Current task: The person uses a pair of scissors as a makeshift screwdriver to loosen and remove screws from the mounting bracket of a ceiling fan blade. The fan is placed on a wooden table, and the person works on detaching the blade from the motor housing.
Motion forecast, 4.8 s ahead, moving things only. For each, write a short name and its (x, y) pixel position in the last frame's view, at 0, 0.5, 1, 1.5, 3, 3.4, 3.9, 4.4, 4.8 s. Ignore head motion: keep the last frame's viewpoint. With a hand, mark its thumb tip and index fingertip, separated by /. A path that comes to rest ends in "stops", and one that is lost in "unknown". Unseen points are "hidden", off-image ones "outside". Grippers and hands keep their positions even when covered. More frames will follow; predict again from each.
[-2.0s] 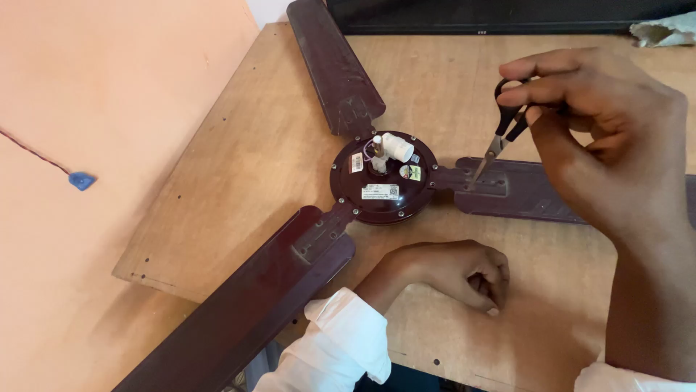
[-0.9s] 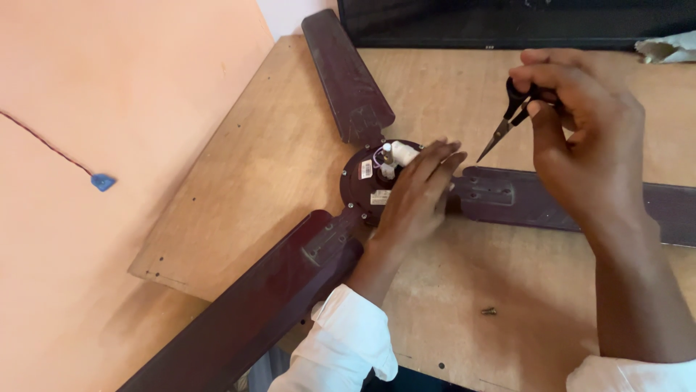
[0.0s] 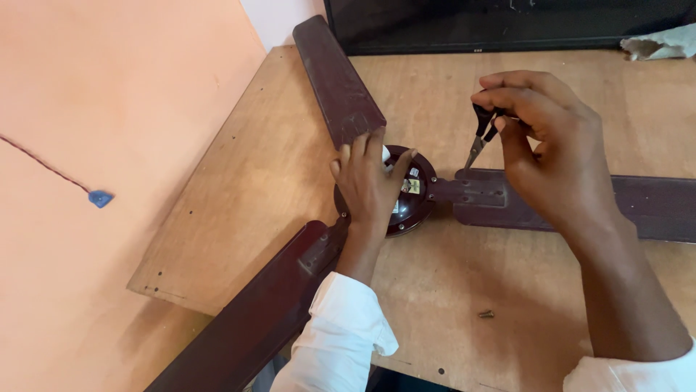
black-handled scissors: (482, 135) (476, 138) (474, 128) (466, 136) (445, 141) stops
left hand: (413, 152)/(381, 128) (410, 151)/(377, 127) (428, 182)/(452, 154) (430, 179)/(447, 158) (441, 171)/(438, 162) stops
right hand: (506, 116)/(479, 96) (502, 122)/(475, 102) (494, 117)/(491, 82) (470, 127)/(473, 90) (463, 141)/(442, 119) (447, 150)/(445, 117) (448, 144)/(446, 124) stops

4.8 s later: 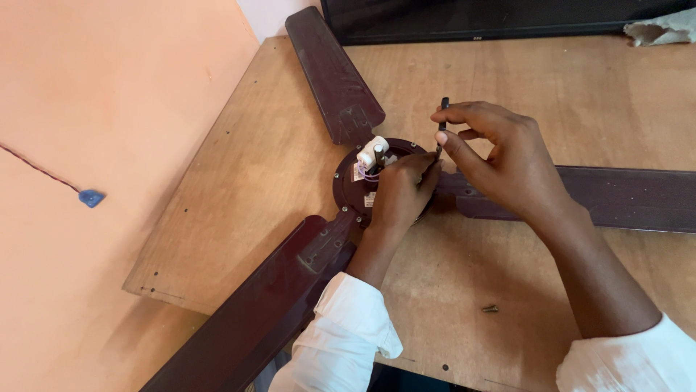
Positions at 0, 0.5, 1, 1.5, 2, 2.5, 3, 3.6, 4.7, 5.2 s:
left hand: (437, 165)/(436, 154) (436, 164)/(435, 154) (436, 164)/(434, 154) (438, 162)/(436, 154) (439, 162)/(437, 154) (433, 166)/(437, 156) (422, 168)/(435, 151) (427, 169)/(438, 155) (421, 173)/(434, 156) (421, 173)/(434, 155)
right hand: (440, 135)/(438, 115) (440, 131)/(440, 110) (434, 131)/(435, 112) (441, 126)/(443, 109) (447, 119)/(444, 105) (474, 109)/(462, 99) (485, 118)/(451, 95) (485, 105)/(457, 102) (443, 119)/(448, 103) (437, 123)/(432, 93)

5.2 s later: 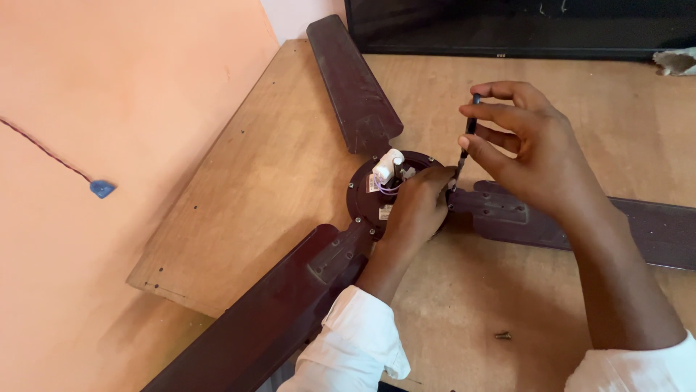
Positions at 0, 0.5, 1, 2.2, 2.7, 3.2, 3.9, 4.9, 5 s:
right hand: (466, 142)/(462, 112) (476, 139)/(476, 83) (510, 138)/(465, 105) (491, 125)/(484, 107) (515, 138)/(485, 102) (511, 131)/(465, 124) (482, 134)/(466, 97) (468, 154)/(462, 132) (460, 145)/(459, 128)

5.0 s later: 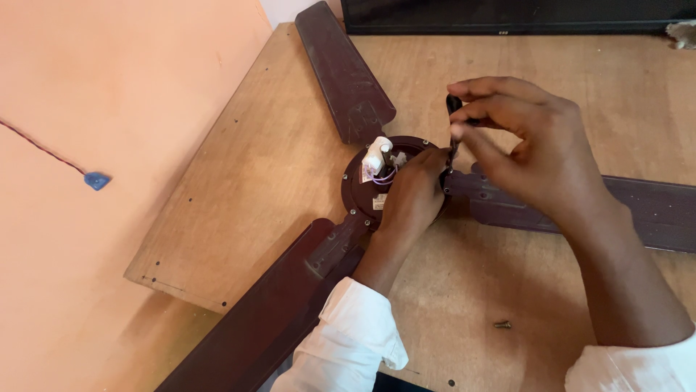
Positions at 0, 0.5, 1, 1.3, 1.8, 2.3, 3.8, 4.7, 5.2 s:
right hand: (458, 127)/(457, 109) (517, 121)/(472, 89) (496, 121)/(454, 111) (474, 132)/(463, 119) (493, 115)/(455, 94) (479, 129)/(455, 127) (492, 118)/(464, 89) (465, 115)/(465, 105) (493, 121)/(458, 109)

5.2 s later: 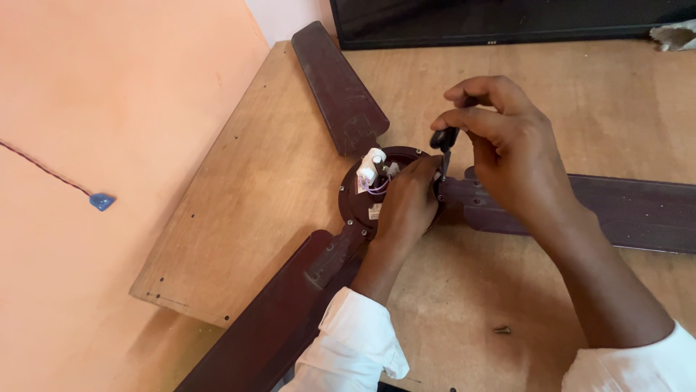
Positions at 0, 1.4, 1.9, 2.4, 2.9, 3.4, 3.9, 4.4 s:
right hand: (477, 130)/(442, 120) (472, 130)/(458, 127) (475, 130)/(449, 105) (486, 136)/(441, 117) (496, 128)/(454, 110) (471, 134)/(449, 109) (480, 134)/(444, 107) (465, 131)/(444, 116)

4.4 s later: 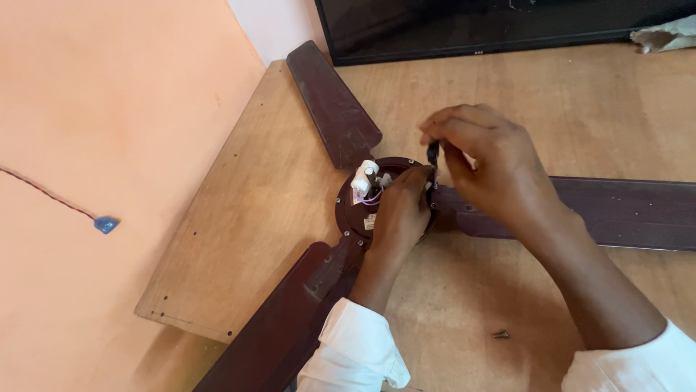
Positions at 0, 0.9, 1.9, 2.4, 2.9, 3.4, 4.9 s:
right hand: (447, 141)/(426, 128) (468, 152)/(427, 141) (457, 147)/(422, 135) (450, 136)/(428, 114) (456, 141)/(425, 135) (453, 148)/(425, 134) (434, 155)/(428, 136)

